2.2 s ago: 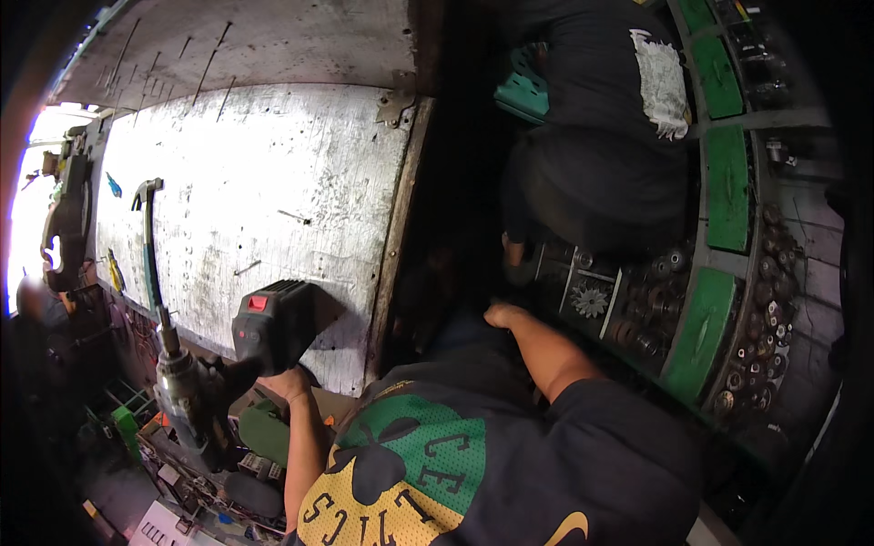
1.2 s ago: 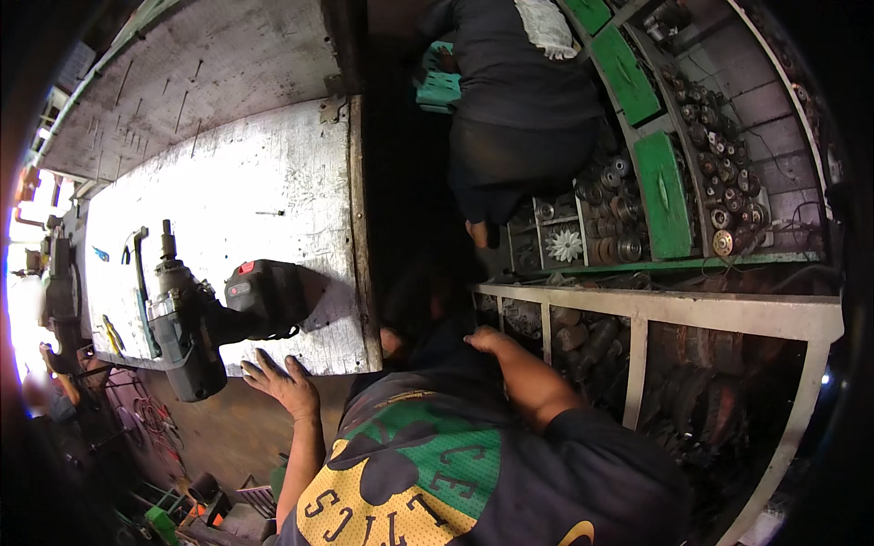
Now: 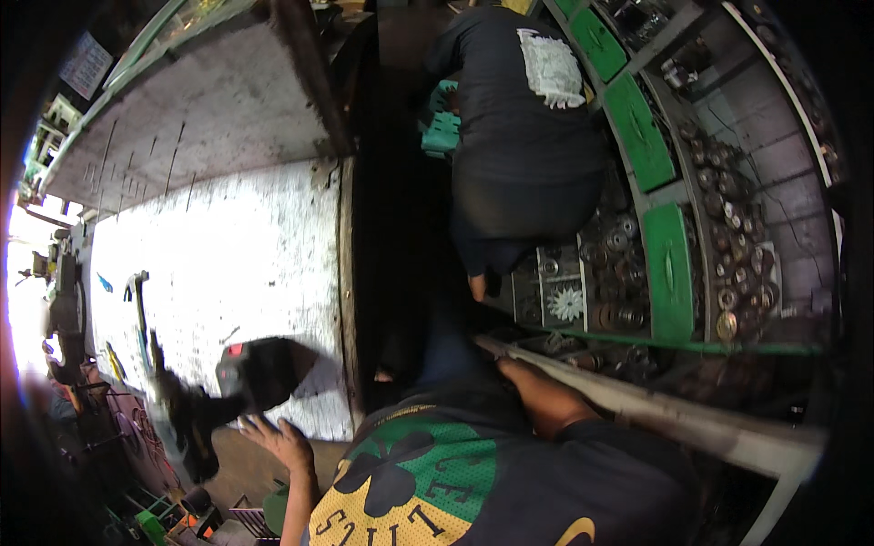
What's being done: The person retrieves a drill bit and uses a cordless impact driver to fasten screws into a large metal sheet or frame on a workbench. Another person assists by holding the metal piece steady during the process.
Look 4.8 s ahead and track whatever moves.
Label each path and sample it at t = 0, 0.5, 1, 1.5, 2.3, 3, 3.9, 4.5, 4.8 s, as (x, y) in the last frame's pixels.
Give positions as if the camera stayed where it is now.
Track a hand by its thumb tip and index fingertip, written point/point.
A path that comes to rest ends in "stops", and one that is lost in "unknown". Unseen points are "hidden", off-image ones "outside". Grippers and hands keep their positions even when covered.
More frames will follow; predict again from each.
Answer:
left hand: (280, 417)/(251, 413) (281, 443)/(266, 432) (336, 457)/(331, 445) (433, 528)/(442, 532) outside outside outside stops
right hand: (486, 355)/(488, 346) (471, 324)/(479, 324) (477, 348)/(491, 347) (406, 358)/(416, 345) (301, 466)/(302, 454) (333, 537)/(332, 529) outside outside outside

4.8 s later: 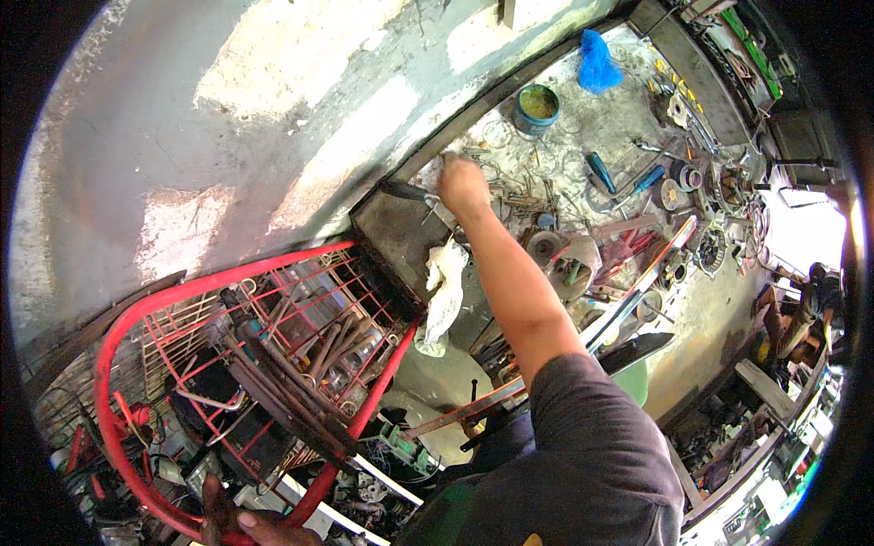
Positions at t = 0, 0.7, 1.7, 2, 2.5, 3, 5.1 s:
left hand: (239, 515)/(209, 516) (239, 513)/(204, 513) (247, 516)/(205, 524) (241, 527)/(204, 522) (247, 529)/(204, 519) (234, 513)/(201, 502) outside
right hand: (449, 178)/(451, 166) (506, 125)/(518, 120) (500, 163)/(501, 153) (487, 160)/(492, 153) (474, 150)/(472, 152) (445, 186)/(444, 183) outside

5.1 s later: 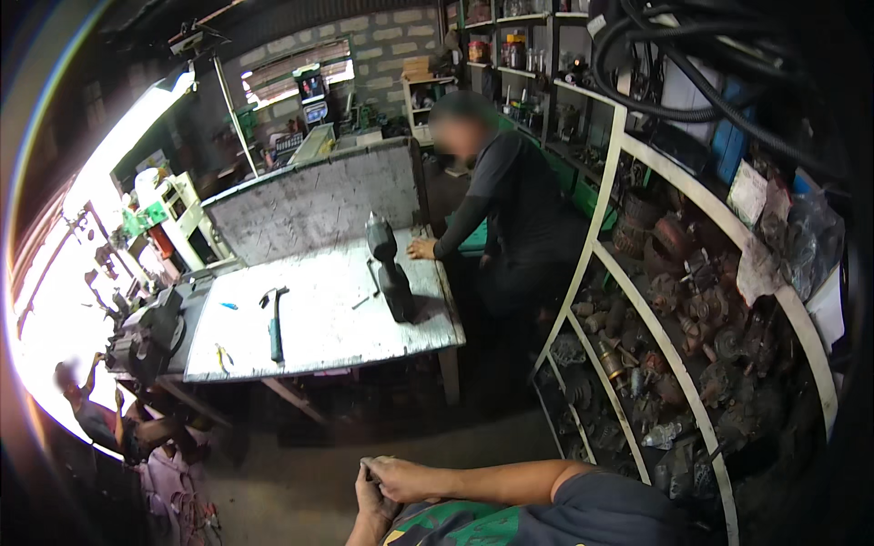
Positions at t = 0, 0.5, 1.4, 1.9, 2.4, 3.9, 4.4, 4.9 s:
cordless impact driver: (388, 266) (388, 266) (396, 275) (329, 328) (227, 400) (397, 510) (283, 505) (202, 476)
long metal screw: hidden hidden hidden hidden hidden (315, 483) (227, 489) (163, 463)
left hand: (362, 461)/(382, 458) (324, 381)/(335, 384) (310, 322)/(309, 316) (252, 338)/(255, 337) (184, 392)/(186, 387) (321, 483)/(343, 483) (229, 489)/(247, 486) (164, 463)/(176, 460)
right hand: (383, 484)/(365, 462) (374, 379)/(368, 363) (392, 291)/(392, 277) (321, 343)/(315, 327) (232, 427)/(217, 396) (383, 529)/(373, 516) (283, 521)/(272, 503) (208, 494)/(193, 473)

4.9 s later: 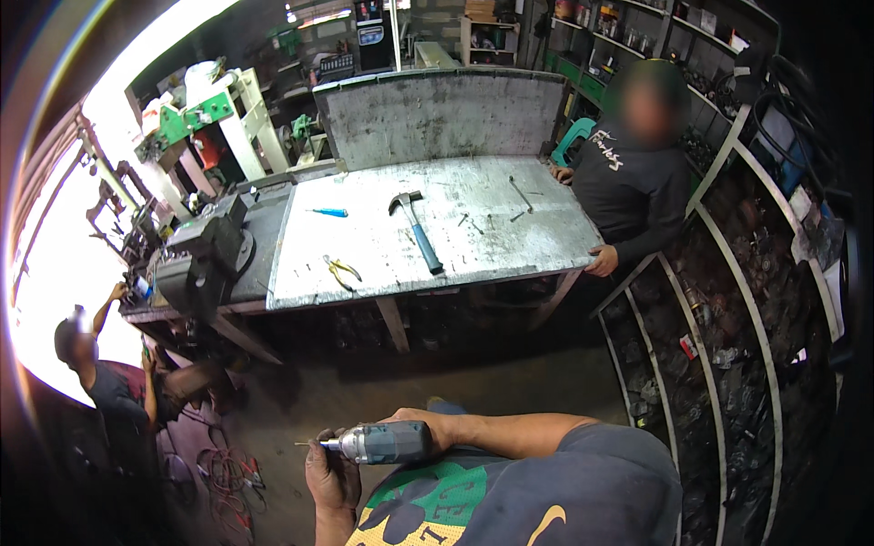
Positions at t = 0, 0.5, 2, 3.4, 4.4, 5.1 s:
cordless impact driver: (386, 442) (320, 319) (378, 230) (315, 208) (340, 194) (345, 192)
long metal screw: (305, 444) (250, 311) (373, 183) hidden (340, 205) hidden
left hand: (308, 442)/(328, 431) (253, 312)/(275, 306) (364, 179)/(387, 191) (328, 177)/(334, 166) (333, 202)/(334, 200) (312, 231)/(310, 229)
right hand: (400, 465)/(365, 443) (324, 345)/(302, 318) (367, 234)/(370, 233) (330, 199)/(329, 198) (322, 202)/(328, 195) (330, 195)/(334, 195)

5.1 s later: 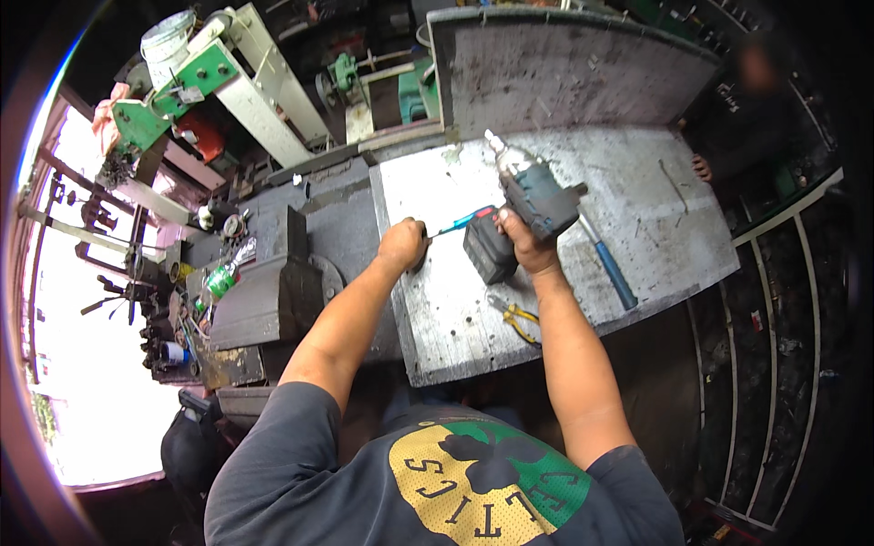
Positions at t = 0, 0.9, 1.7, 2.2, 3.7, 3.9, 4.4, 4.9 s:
cordless impact driver: (526, 212) (553, 214) (449, 216) (441, 201) (440, 200) (442, 199) (442, 200) (432, 201)
left hand: (426, 240)/(419, 235) (449, 188)/(450, 186) (440, 152)/(440, 155) (445, 143)/(445, 146) (445, 144)/(449, 150) (445, 145)/(448, 152) (447, 145)/(449, 156) (444, 145)/(445, 159)
right hand: (501, 216)/(501, 213) (543, 209)/(539, 188) (462, 199)/(445, 194) (449, 186)/(435, 180) (441, 189)/(431, 184) (442, 188)/(433, 185) (441, 187)/(432, 184) (432, 189)/(423, 187)

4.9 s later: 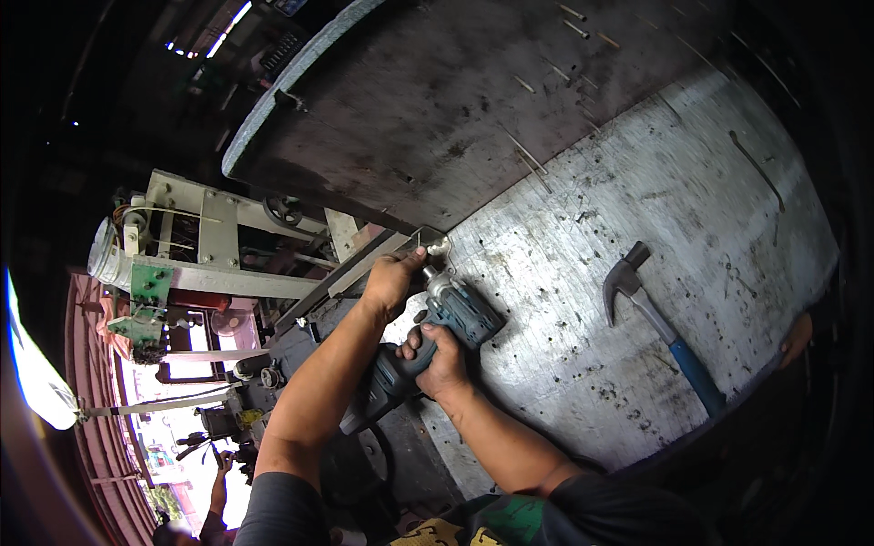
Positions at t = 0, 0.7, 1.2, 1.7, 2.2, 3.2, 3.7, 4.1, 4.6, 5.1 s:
cordless impact driver: (434, 339) (442, 334) (448, 329) (447, 330) (446, 331) (448, 326) stops
left hand: (426, 245)/(437, 259) (434, 241)/(447, 255) (439, 236)/(448, 253) (444, 234)/(448, 255) (444, 235)/(447, 256) (403, 211)/(398, 203) (403, 207)/(405, 220) (408, 209)/(406, 209) (403, 212)/(406, 210) (402, 216)/(403, 212)

